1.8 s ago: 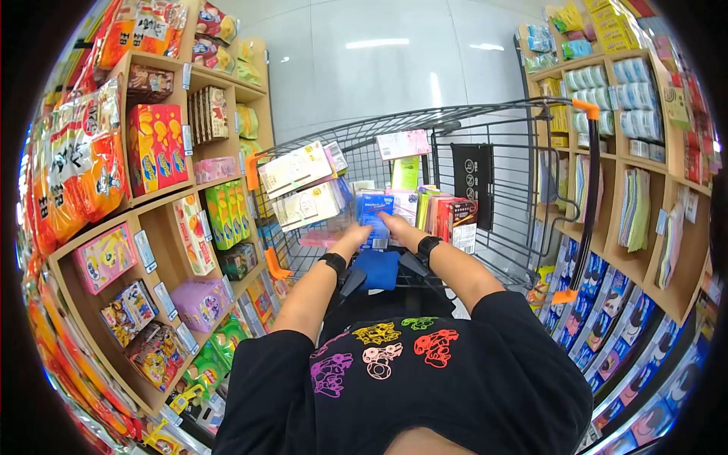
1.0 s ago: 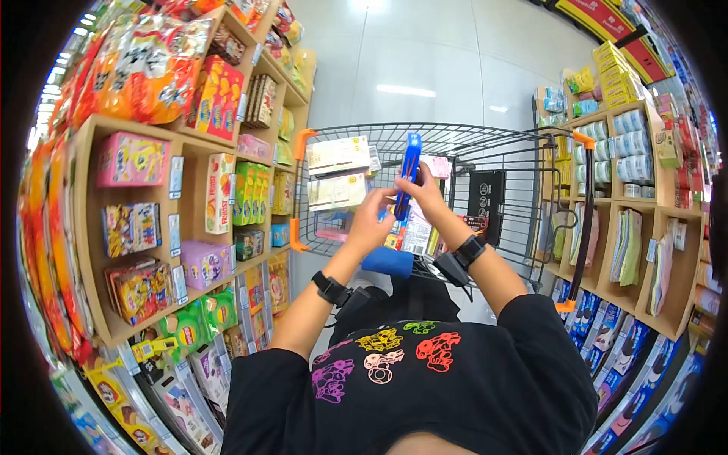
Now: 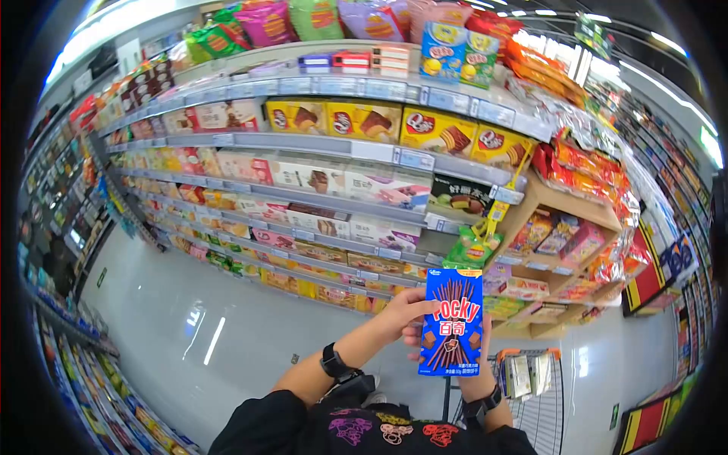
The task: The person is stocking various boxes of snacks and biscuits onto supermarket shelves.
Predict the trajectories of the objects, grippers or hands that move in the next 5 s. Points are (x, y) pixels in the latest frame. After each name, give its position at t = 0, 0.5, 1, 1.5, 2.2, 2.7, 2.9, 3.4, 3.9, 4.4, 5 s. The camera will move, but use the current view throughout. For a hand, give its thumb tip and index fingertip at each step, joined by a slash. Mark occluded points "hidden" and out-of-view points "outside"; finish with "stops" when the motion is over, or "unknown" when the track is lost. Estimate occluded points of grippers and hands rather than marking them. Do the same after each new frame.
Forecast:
blue Pocky box: (452, 322) (380, 336) (176, 341) (125, 304) (147, 210) (120, 198) (108, 205) (108, 185) (127, 154) (126, 130) (145, 85)
left hand: (438, 300)/(444, 299) (337, 317)/(370, 320) unknown
right hand: (494, 309)/(426, 306) (426, 334)/(345, 346) (203, 337)/(156, 340) (138, 290)/(115, 302) (161, 197)/(141, 210) (116, 205)/(123, 206) (108, 219)/(118, 201) (109, 200)/(116, 180) (119, 172)/(137, 151) (129, 136)/(127, 127) (145, 89)/(145, 82)

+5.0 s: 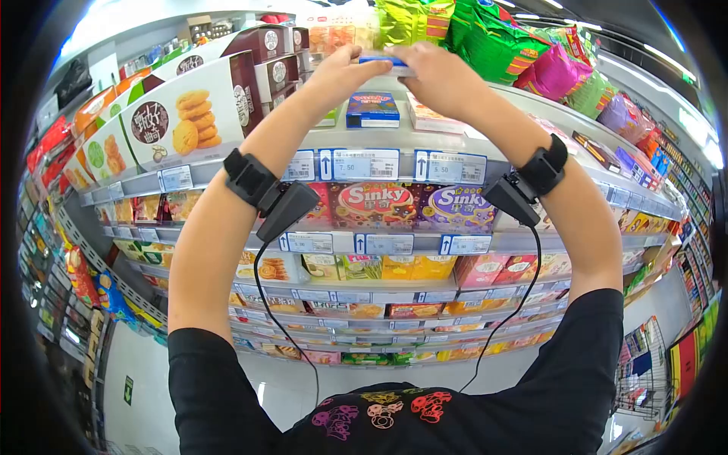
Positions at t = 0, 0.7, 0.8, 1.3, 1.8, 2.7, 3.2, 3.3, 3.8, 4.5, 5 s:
blue Pocky box: (381, 61) (383, 98) (383, 96) (382, 100) (380, 95) stops
left hand: (383, 64)/(370, 56) (360, 101)/(365, 89) (357, 100)/(367, 90) (364, 106)/(368, 97) (367, 108)/(367, 97) (361, 88)/(363, 72) (492, 336)/(509, 297) (523, 374)/(543, 337) (610, 432)/(620, 419) (651, 399)/(654, 395) (662, 376)/(662, 375)
right hand: (404, 77)/(394, 53) (388, 119)/(381, 90) (388, 119)/(380, 89) (380, 120)/(384, 93) (370, 110)/(384, 95) (375, 86)/(400, 74) (528, 287)/(533, 273) (561, 319)/(570, 312) (675, 356)/(678, 351) (683, 366)/(683, 364) (675, 366)/(674, 363)

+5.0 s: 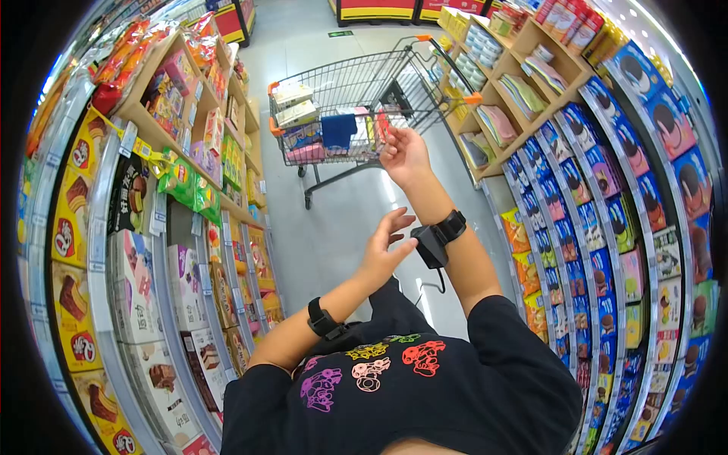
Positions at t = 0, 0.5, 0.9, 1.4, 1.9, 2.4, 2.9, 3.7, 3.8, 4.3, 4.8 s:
cream-white Pejoy box: (296, 113) (296, 113) (296, 113) (297, 110) (298, 110) (323, 65) (367, 61) (241, 171) (244, 208) (349, 413) outside
left hand: (411, 241)/(405, 210) (377, 122)/(377, 122) (343, 96)/(341, 98) (291, 117)/(279, 125) (292, 111)/(281, 121) (301, 73)/(304, 76) (357, 76)/(357, 76) (299, 211)/(279, 206) (314, 254)/(292, 251) (423, 413)/(389, 421) outside
right hand: (399, 128)/(391, 129) (402, 97)/(401, 99) (390, 97)/(392, 99) (320, 105)/(322, 110) (313, 106)/(318, 110) (344, 58)/(341, 61) (385, 47)/(372, 51) (303, 189)/(273, 187) (310, 223)/(282, 222) (408, 387)/(382, 394) outside

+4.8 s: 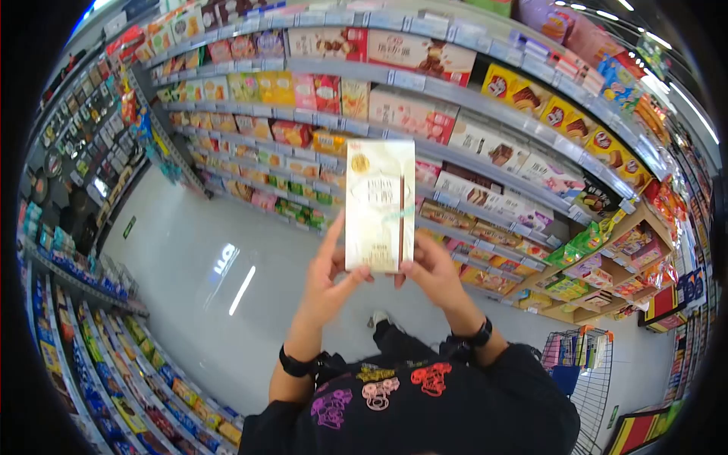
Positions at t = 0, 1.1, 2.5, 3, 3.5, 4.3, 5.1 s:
cream-white Pejoy box: (380, 206) (333, 105) (235, 112) (242, 102) (294, 32) outside outside
left hand: (369, 266)/(343, 214) (340, 149)/(310, 114) (229, 137)/(225, 115) (234, 129)/(229, 108) (278, 63)/(276, 36) outside outside/(315, 1)
right hand: (402, 264)/(395, 235) (357, 135)/(348, 129) (255, 112)/(250, 118) (250, 110)/(260, 105) (304, 42)/(319, 27) outside outside

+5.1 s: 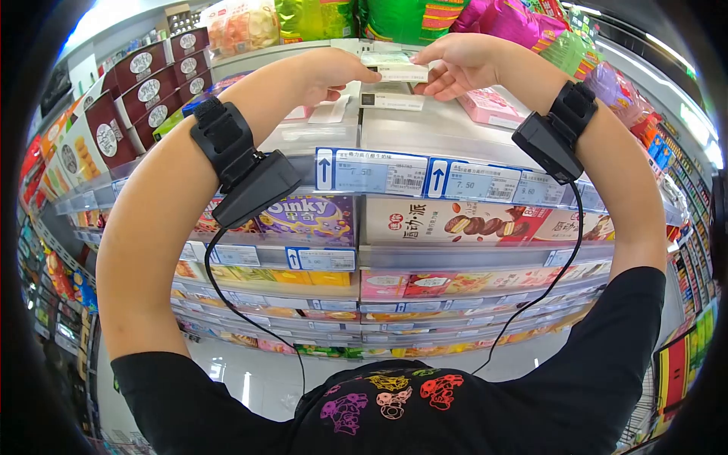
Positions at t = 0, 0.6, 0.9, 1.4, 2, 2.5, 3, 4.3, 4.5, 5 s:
green matcha Pocky box: hidden hidden hidden hidden hidden (633, 352) (633, 352) (616, 350) (617, 352) (643, 352)
left hand: (379, 80)/(372, 79) (376, 81)/(372, 87) (374, 81)/(375, 86) (368, 55)/(357, 53) (482, 354)/(510, 356) (572, 385)/(576, 380) (602, 419)/(599, 422) (624, 344)/(620, 337) (628, 346)/(623, 340) (647, 342)/(644, 343)
right hand: (409, 62)/(412, 73) (413, 74)/(420, 78) (410, 73)/(418, 80) (430, 71)/(443, 72) (542, 365)/(546, 352) (592, 424)/(593, 419) (587, 443)/(586, 443) (629, 357)/(624, 360) (626, 357)/(622, 360) (653, 358)/(650, 357)

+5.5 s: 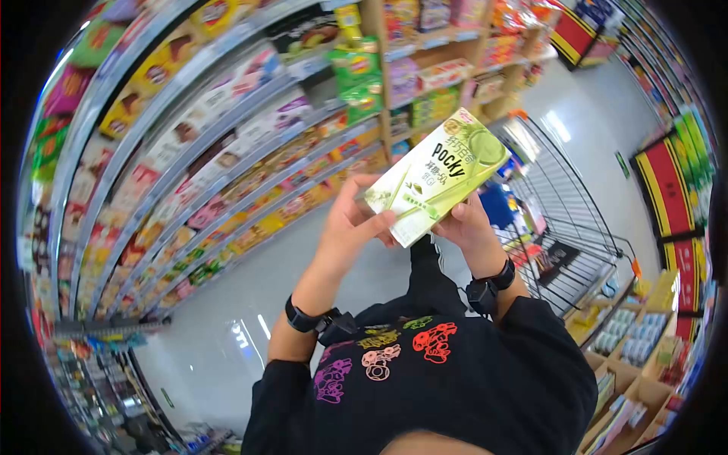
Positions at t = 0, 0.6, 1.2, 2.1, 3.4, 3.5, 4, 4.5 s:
green matcha Pocky box: (437, 177) (183, 187) (159, 184) (148, 187) (124, 239) (122, 235) (115, 230) (102, 257)
left hand: (392, 211)/(381, 181) (142, 233)/(170, 195) (124, 221)/(153, 187) (113, 226)/(136, 201) (103, 271)/(114, 247) (100, 268)/(112, 244) (100, 261)/(110, 240) (89, 284)/(97, 267)
right hand: (454, 203)/(427, 165) (177, 197)/(180, 172) (145, 189)/(147, 183) (136, 202)/(140, 189) (116, 247)/(118, 243) (115, 243)/(116, 239) (105, 240)/(105, 235) (95, 270)/(98, 263)

